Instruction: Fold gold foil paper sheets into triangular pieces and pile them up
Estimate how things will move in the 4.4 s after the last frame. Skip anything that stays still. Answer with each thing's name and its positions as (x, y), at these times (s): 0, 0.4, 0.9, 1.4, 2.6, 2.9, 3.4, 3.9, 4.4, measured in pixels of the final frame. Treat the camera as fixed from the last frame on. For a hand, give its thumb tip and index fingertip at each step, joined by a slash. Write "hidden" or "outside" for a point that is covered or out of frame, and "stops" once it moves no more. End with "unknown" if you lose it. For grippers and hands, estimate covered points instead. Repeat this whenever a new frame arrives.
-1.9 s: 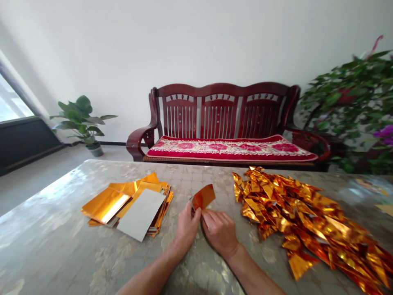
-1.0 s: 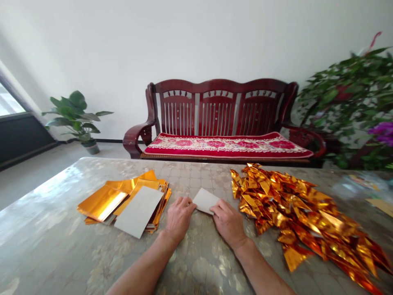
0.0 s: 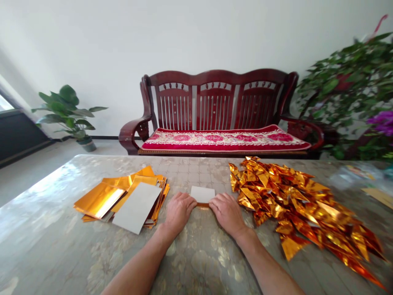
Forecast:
left hand: (196, 202)/(194, 206) (193, 199)/(191, 204) (195, 201)/(195, 200) (192, 198)/(194, 199) (191, 201)/(192, 200) (192, 200)/(192, 200) (193, 203)/(195, 205) (196, 216)/(202, 204) (193, 217)/(199, 205)
right hand: (210, 203)/(210, 206) (212, 200)/(210, 203) (212, 200)/(211, 203) (212, 200)/(211, 202) (210, 200)/(210, 202) (209, 200)/(210, 202) (209, 201)/(210, 202) (210, 200)/(210, 199) (206, 199)/(209, 187)

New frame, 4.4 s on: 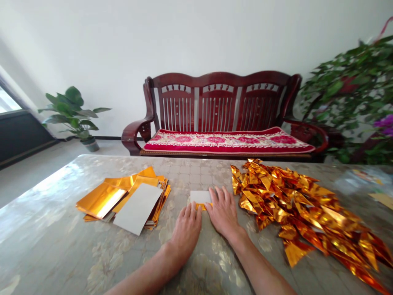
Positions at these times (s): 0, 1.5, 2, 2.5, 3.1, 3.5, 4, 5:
gold foil paper sheet: (200, 199) (194, 205) (197, 202) (197, 209) (202, 205) stops
left hand: (195, 219)/(201, 207) (193, 203)/(199, 205) (189, 211)/(198, 198) (187, 208)/(195, 194) (199, 219)/(200, 205) (197, 213)/(201, 201) (193, 209)/(199, 204) (193, 199)/(191, 204)
right hand: (207, 202)/(211, 189) (194, 224)/(188, 220) (198, 218)/(193, 214) (206, 209)/(199, 206) (210, 212)/(206, 207) (209, 209)/(208, 207) (211, 204)/(210, 208) (213, 200)/(213, 205)

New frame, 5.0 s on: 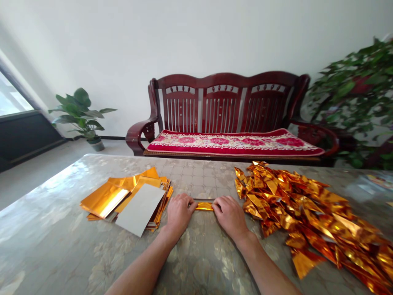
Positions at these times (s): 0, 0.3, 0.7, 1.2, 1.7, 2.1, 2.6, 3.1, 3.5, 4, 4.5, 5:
left hand: (196, 202)/(193, 206) (195, 202)/(192, 206) (192, 201)/(192, 206) (193, 200)/(190, 204) (193, 201)/(190, 204) (193, 201)/(190, 205) (192, 201)/(191, 200) (200, 212)/(206, 208) (207, 221)/(208, 211) (201, 225)/(203, 207) (197, 224)/(201, 207) (197, 223)/(201, 207)
right hand: (216, 203)/(216, 208) (215, 203)/(215, 208) (215, 202)/(215, 206) (215, 202)/(215, 206) (215, 202)/(216, 205) (216, 201)/(216, 205) (216, 201)/(218, 203) (217, 200)/(220, 203) (211, 213)/(204, 208) (207, 225)/(206, 206) (214, 224)/(210, 203) (213, 218)/(210, 200)

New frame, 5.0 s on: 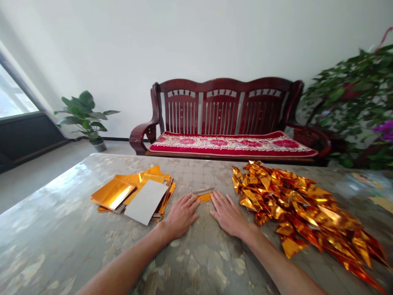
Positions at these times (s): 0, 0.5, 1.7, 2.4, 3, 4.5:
left hand: (198, 215)/(202, 201) (197, 204)/(203, 197) (198, 204)/(204, 204) (199, 204)/(203, 206) (197, 206)/(202, 207) (201, 206)/(199, 208)
right hand: (212, 211)/(210, 195) (210, 203)/(208, 205) stops

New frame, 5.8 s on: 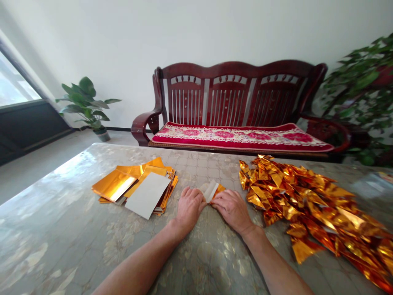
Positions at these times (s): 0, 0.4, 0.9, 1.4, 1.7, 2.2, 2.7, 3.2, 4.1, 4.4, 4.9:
right hand: (213, 203)/(210, 203) (213, 200)/(213, 203) (213, 197)/(213, 201) (213, 197)/(213, 201) (212, 198)/(213, 200) (215, 199)/(215, 201) (213, 199)/(213, 202) (214, 196)/(213, 199) stops

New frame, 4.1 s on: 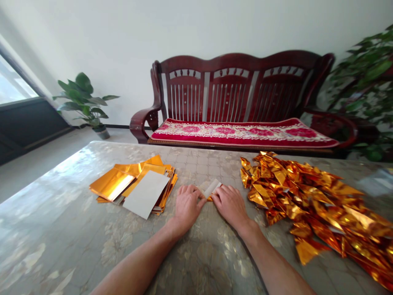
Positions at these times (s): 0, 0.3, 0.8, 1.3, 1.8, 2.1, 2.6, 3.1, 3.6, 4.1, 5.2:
gold foil paper sheet: (211, 191) (210, 191) (211, 191) (211, 190) (213, 190) (213, 191) (217, 197) (217, 195) (219, 200) stops
left hand: (205, 198)/(203, 200) (206, 198)/(202, 200) (206, 197)/(201, 200) (207, 196)/(206, 194) (208, 204)/(209, 202) (209, 207)/(210, 206) (213, 210)/(211, 210) (219, 209)/(217, 208) (220, 215)/(221, 202) (222, 212)/(220, 198) (220, 212)/(216, 202)
right hand: (215, 193)/(217, 198) (215, 194)/(217, 197) (214, 193)/(217, 197) (212, 194)/(215, 193) (216, 195)/(216, 194) (219, 193)/(217, 192) (224, 189)/(225, 186) (224, 189)/(224, 185) (222, 192)/(222, 195) (222, 194)/(219, 194) (220, 198)/(219, 201)

